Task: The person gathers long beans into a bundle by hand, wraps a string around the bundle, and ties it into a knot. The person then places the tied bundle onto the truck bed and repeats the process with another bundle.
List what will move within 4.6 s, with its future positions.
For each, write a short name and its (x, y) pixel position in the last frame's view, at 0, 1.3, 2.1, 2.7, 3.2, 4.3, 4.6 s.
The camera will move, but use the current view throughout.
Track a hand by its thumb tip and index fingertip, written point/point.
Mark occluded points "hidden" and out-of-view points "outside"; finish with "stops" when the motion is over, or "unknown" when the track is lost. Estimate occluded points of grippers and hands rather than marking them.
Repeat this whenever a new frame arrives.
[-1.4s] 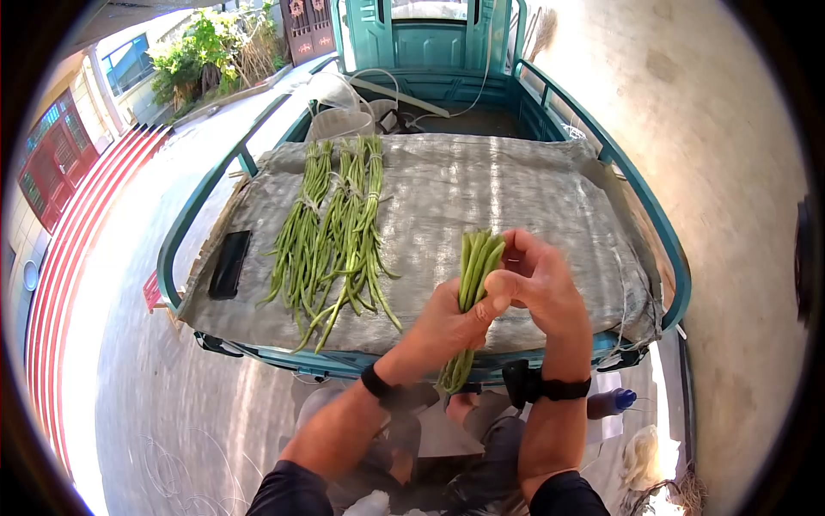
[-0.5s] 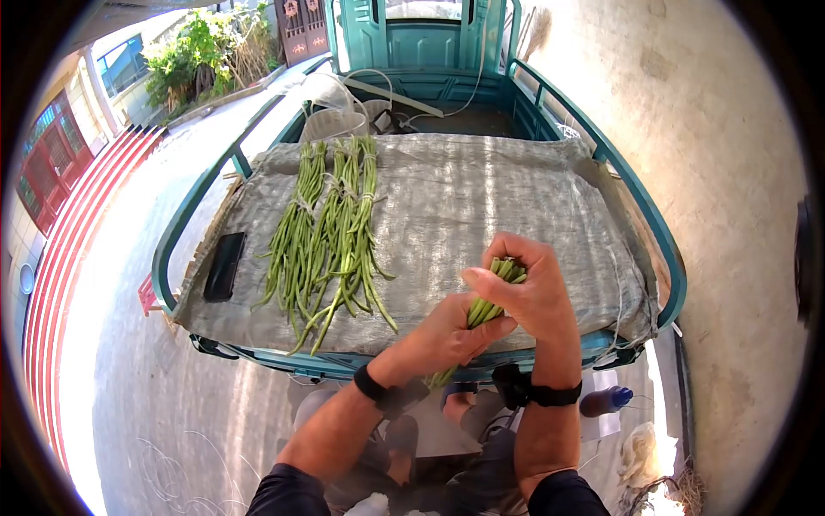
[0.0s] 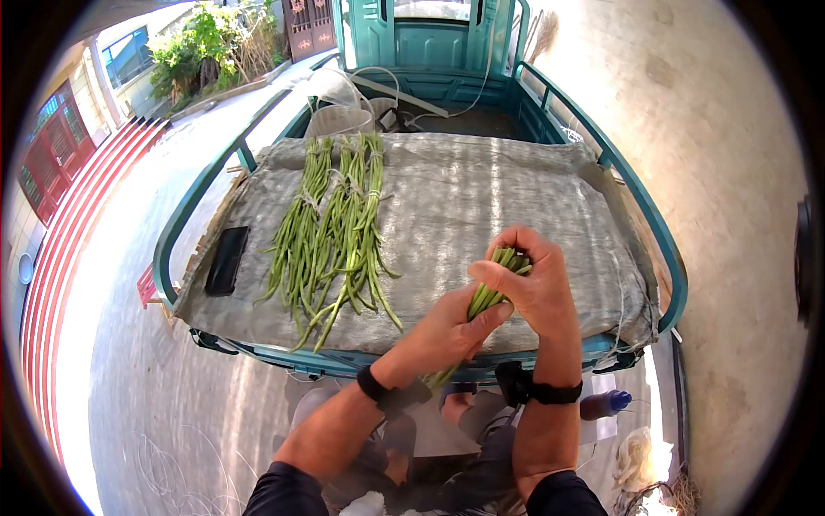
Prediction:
bundle of long green beans: (482, 303) (458, 289) (458, 289) (463, 292) (489, 314) stops
left hand: (506, 309)/(502, 312) (472, 287)/(462, 279) (474, 287)/(466, 277) (491, 284)/(487, 275) (512, 315)/(508, 320) (507, 305)/(500, 312) (500, 303)/(512, 310)
right hand: (475, 267)/(492, 260) (464, 279)/(475, 279) (465, 281)/(477, 280) (486, 278)/(503, 268) (483, 297)/(472, 288) (482, 256)/(485, 290) (506, 242)/(497, 278)

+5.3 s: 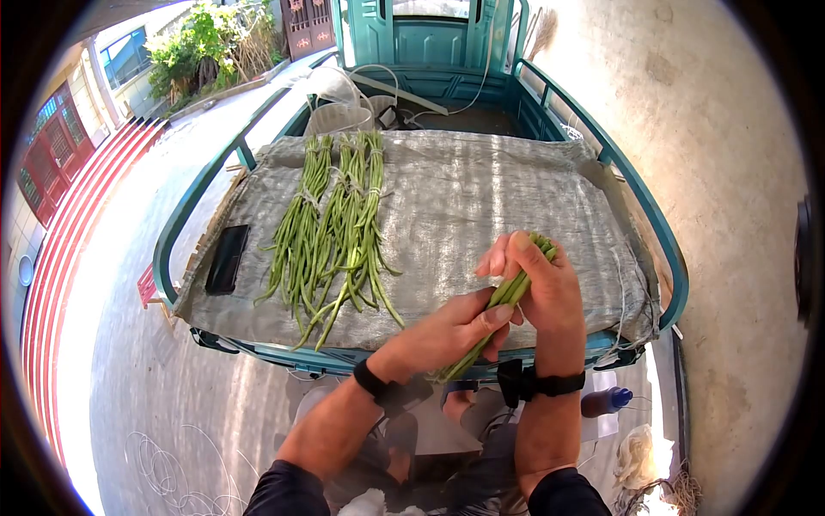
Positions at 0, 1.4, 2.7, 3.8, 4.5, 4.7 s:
bundle of long green beans: (498, 306) (478, 282) (464, 280) (455, 278) (433, 276) (444, 276)
white string: (623, 294) (623, 294) (614, 278) (507, 233) (473, 269) (475, 269)
left hand: (509, 308)/(518, 319) (485, 273)/(492, 293) (468, 259)/(481, 280) (457, 256)/(468, 276) (433, 243)/(457, 266) (449, 252)/(463, 270)
right hand: (521, 237)/(508, 273) (518, 221)/(516, 217) (608, 281)/(612, 283) (512, 238)/(510, 234) (483, 270)/(489, 264) (479, 272)/(489, 265)

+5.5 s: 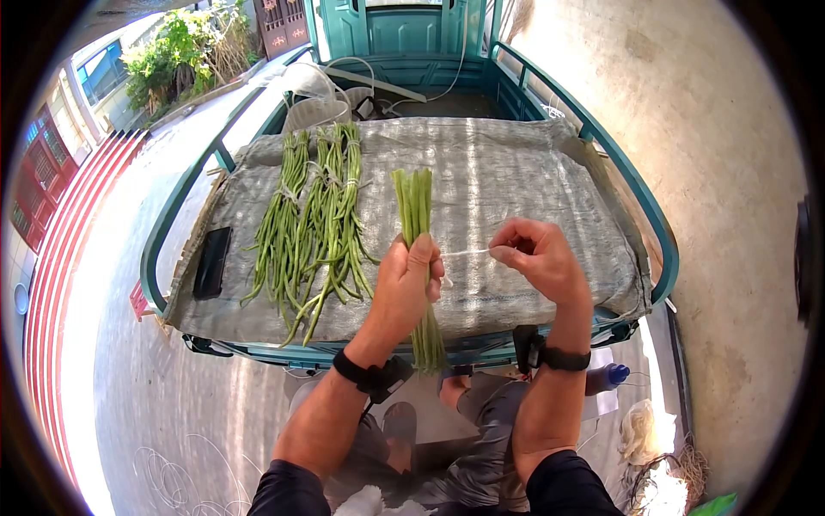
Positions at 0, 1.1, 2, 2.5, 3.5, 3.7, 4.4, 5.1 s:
bundle of long green beans: (420, 261) (433, 261) (442, 261) (463, 277) (458, 291) (440, 271) (428, 266) (439, 271)
white string: (462, 253) (456, 257) (473, 248) (480, 262) (470, 282) (453, 259) (436, 240) (451, 246)
left hand: (424, 234)/(435, 257) (444, 245)/(453, 260) (457, 251)/(460, 261) (480, 283)/(466, 281) (478, 297)/(477, 317) (458, 265)/(458, 286) (443, 249)/(433, 254) (449, 265)/(444, 252)
right hand: (494, 254)/(496, 251) (466, 251)/(473, 252) (513, 228)/(501, 222) (493, 249)/(487, 242) (485, 273)/(476, 268) (471, 260)/(465, 259) (462, 252)/(464, 255) (466, 252)/(466, 257)

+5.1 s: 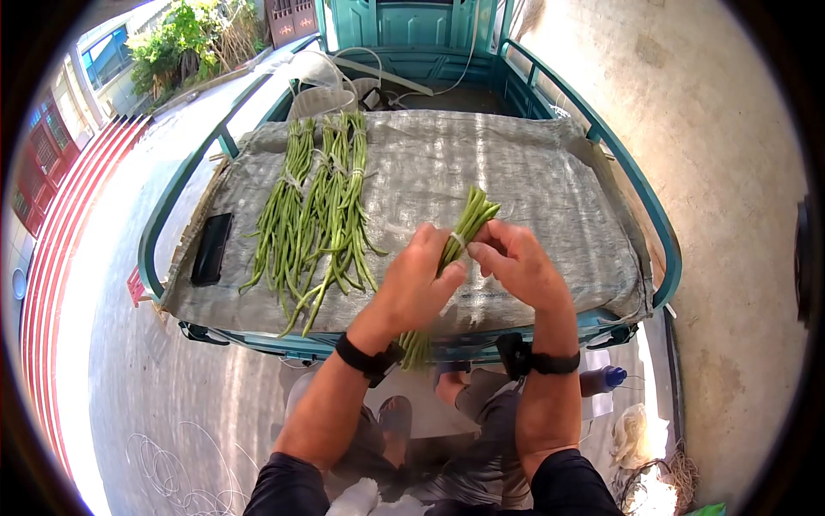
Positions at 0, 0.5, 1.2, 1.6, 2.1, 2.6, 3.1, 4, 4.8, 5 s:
bundle of long green beans: (446, 264) (443, 272) (430, 287) (427, 300) (429, 302) (429, 302) (427, 304) (428, 296) (424, 299) (423, 301)
white string: (459, 240) (456, 242) (444, 250) (438, 254) (438, 252) (435, 252) (434, 257) (428, 248) (417, 248) (415, 247)
left hand: (457, 259)/(452, 245) (456, 247)/(461, 234) (442, 251)/(431, 233) (435, 257)/(423, 244) (438, 260)/(427, 244) (441, 264)/(425, 244) (438, 260)/(427, 243) (428, 241)/(419, 240) (411, 245)/(405, 229) (409, 244)/(402, 224)
right hand: (474, 247)/(474, 252) (471, 250)/(472, 253) (452, 247)/(458, 258) (446, 249)/(451, 260) (444, 245)/(450, 259) (433, 244)/(445, 249) (430, 245)/(442, 247) (435, 255)/(439, 249) (424, 253)/(432, 251) (421, 254)/(428, 252)

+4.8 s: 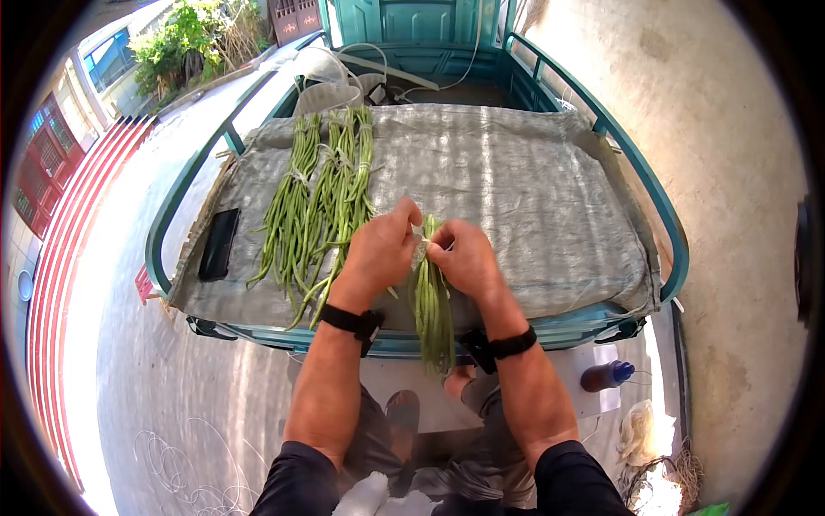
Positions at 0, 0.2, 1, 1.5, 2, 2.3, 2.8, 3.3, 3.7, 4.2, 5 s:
left hand: (417, 237)/(412, 222) (416, 236)/(408, 216) (430, 225)/(417, 212) (414, 224)/(411, 207) (425, 246)/(421, 238) stops

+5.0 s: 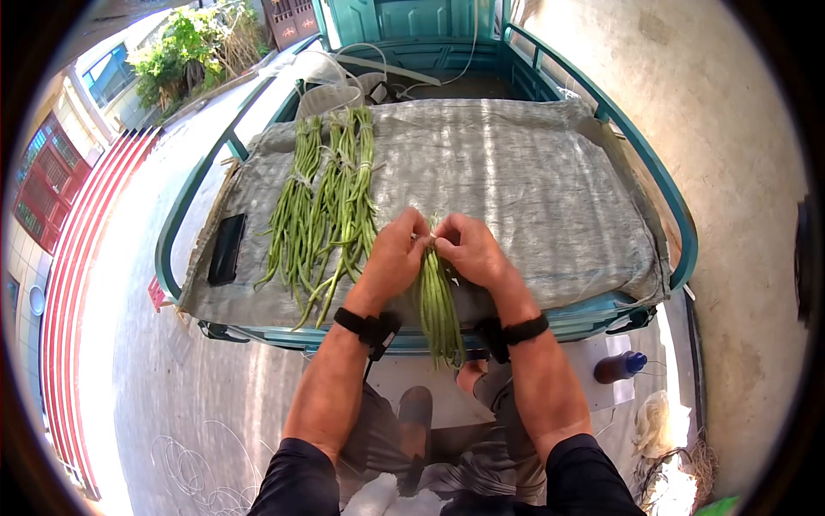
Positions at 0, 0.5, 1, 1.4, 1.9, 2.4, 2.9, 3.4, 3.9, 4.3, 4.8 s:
bundle of long green beans: (437, 292) (436, 292) (437, 292) (436, 292) (434, 292) (435, 291) (436, 276) (434, 264) (456, 243) (495, 251) (509, 241)
white string: (432, 237) (430, 239) (431, 238) (432, 242) (429, 247) (429, 247) (434, 236) (434, 223) (473, 195) (505, 210) (523, 194)
left hand: (427, 236)/(421, 233) (425, 239)/(419, 235) (425, 236)/(420, 235) (428, 239)/(422, 238) (420, 236)/(416, 238) (416, 237)/(412, 237) (420, 224)/(416, 225) (412, 215)/(409, 215) (432, 222)/(466, 214) (508, 313)/(505, 298) (503, 319)/(506, 302)
right hand: (437, 242)/(439, 236) (439, 246)/(445, 238) (436, 244)/(445, 243) (438, 245)/(446, 244) (444, 252)/(451, 250) (443, 256)/(450, 250) (450, 256)/(438, 244) (424, 261)/(418, 266) (448, 213)/(453, 216) (477, 246)/(477, 224) (507, 229)/(479, 230)

